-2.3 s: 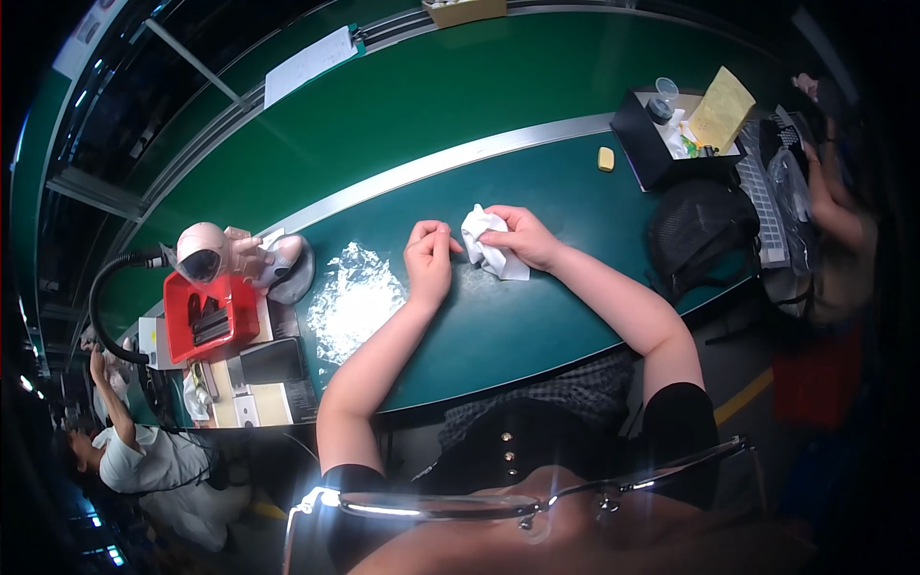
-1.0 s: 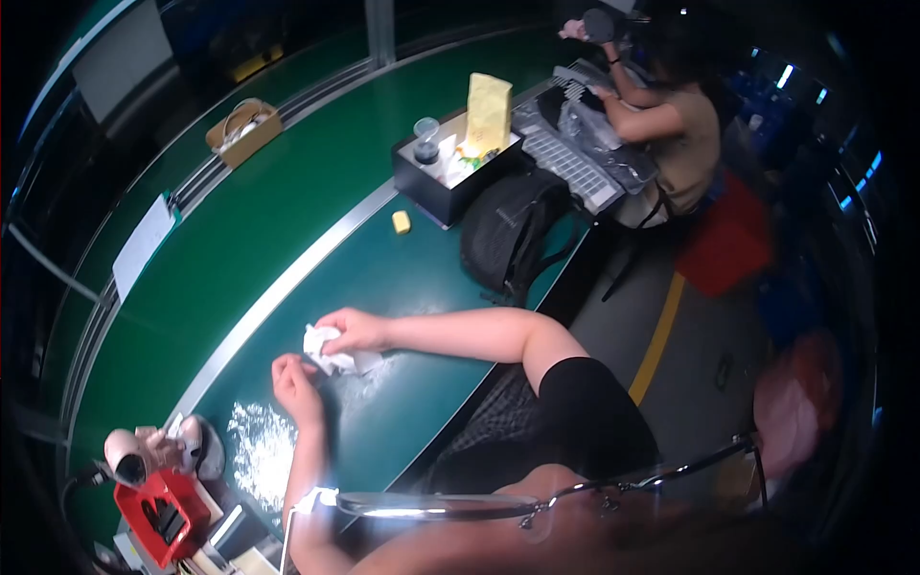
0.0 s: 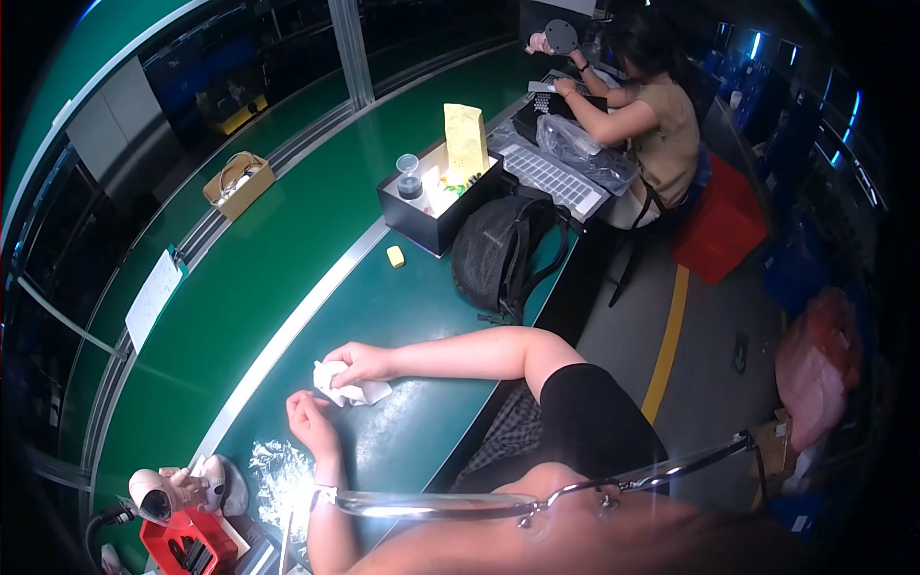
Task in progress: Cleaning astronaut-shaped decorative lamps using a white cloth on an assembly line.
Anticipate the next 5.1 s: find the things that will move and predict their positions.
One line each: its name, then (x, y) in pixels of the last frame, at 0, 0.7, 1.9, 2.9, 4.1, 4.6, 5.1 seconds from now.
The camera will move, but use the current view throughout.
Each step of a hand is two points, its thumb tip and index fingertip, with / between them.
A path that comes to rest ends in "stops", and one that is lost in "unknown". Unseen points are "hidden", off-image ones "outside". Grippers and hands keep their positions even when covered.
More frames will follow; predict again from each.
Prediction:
white cleaning cloth: (342, 387) hidden hidden (357, 373) stops
left hand: (305, 396)/(324, 409) (308, 397)/(324, 408) (309, 395)/(325, 407) (316, 379)/(336, 390) stops

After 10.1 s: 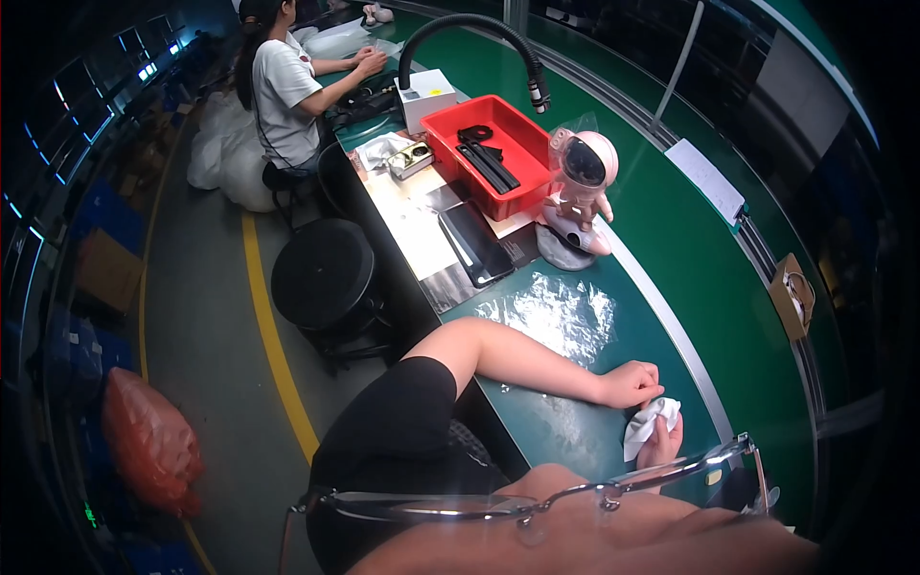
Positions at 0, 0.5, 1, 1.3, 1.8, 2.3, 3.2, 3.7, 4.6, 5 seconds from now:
left hand: (661, 393)/(642, 407) (658, 392)/(638, 406) (645, 385)/(630, 397) stops
right hand: (661, 419)/(668, 404) (658, 418)/(665, 404) (646, 410)/(654, 396) stops

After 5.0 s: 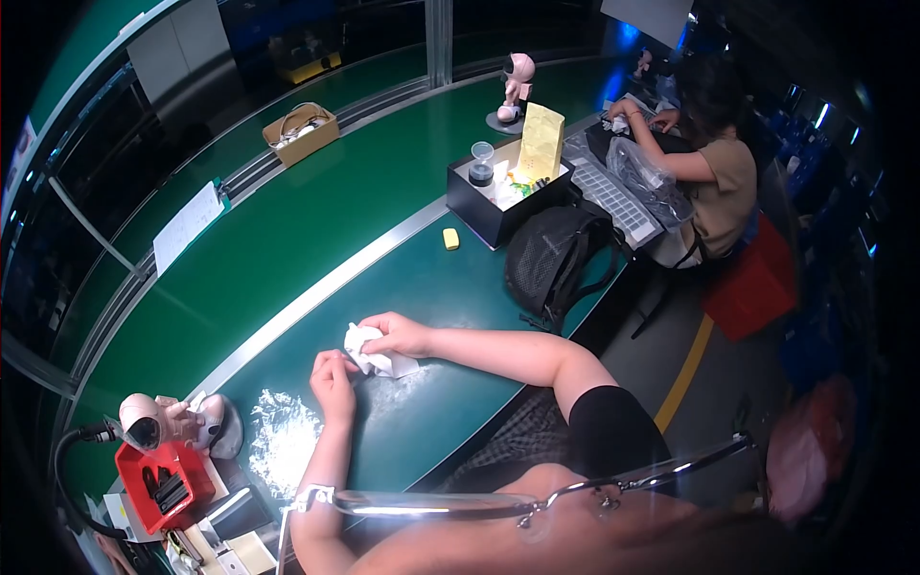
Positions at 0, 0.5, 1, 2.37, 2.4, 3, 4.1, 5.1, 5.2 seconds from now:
white cleaning cloth: (372, 354) (371, 353) (372, 352) (374, 353) (373, 352) (376, 340) (440, 293) stops
pink astronaut lamp: (515, 91) (515, 91) (515, 91) (515, 91) (515, 91) (515, 91) (424, 128) (329, 251) (320, 319)
left hand: (339, 354)/(353, 369) (338, 353)/(353, 370) (338, 353)/(354, 369) (337, 353)/(353, 370) (336, 352)/(353, 370) (323, 354)/(352, 370) (339, 354)/(364, 370) (311, 352)/(311, 332) (305, 362)/(315, 334)
right hand: (365, 351)/(351, 341) (364, 350)/(352, 343) (364, 350)/(353, 343) (365, 346)/(353, 341) (364, 344)/(353, 339) (375, 317)/(360, 313) (417, 106)/(458, 78) (387, 195)/(374, 169) (397, 237)/(365, 218)

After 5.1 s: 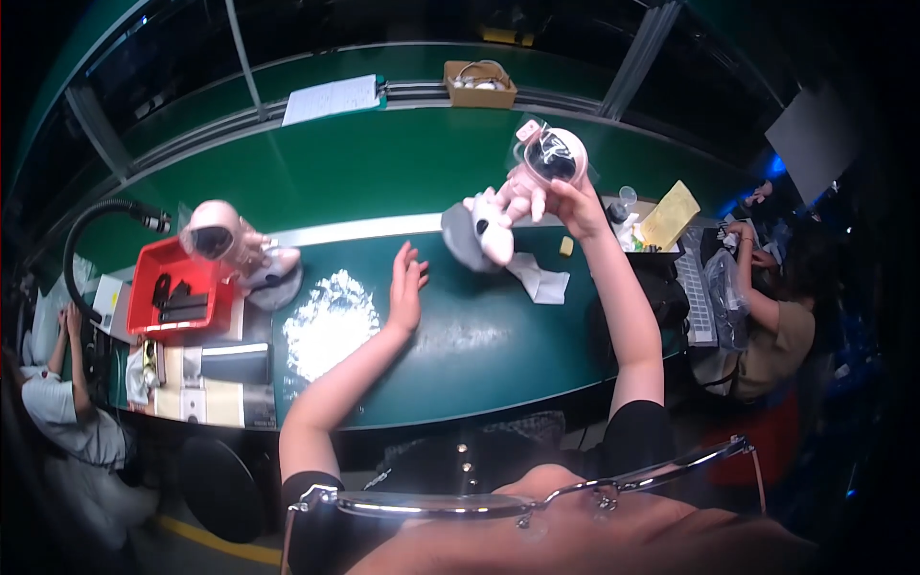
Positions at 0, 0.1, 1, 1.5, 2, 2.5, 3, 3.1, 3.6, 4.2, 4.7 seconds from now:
white cleaning cloth: (540, 280) (540, 280) (540, 280) (529, 270) (476, 350) (477, 349) (504, 305) (490, 290) (509, 328) (492, 246) (502, 307)
pink astronaut lamp: (520, 196) (506, 237) (481, 314) (460, 312) (450, 310) (440, 313) (433, 319) (432, 318) (436, 315) (458, 304) (461, 299)
left hand: (410, 263)/(414, 248) (404, 268)/(417, 251) (414, 334)/(414, 310) (441, 352)/(434, 324) (466, 366)/(445, 324) (475, 377)/(446, 333) (473, 380)/(440, 337) (474, 377)/(443, 337) (454, 363)/(418, 322) (526, 312)/(427, 298) (501, 322)/(428, 291)
right hand: (554, 182)/(549, 155) (553, 219)/(527, 188) (477, 337)/(499, 252) (535, 287)/(537, 261) (501, 356)/(494, 344) (492, 354)/(491, 347) (504, 320)/(504, 312) (493, 316)/(490, 303) (521, 337)/(517, 334) (492, 249)/(491, 237) (507, 310)/(494, 303)

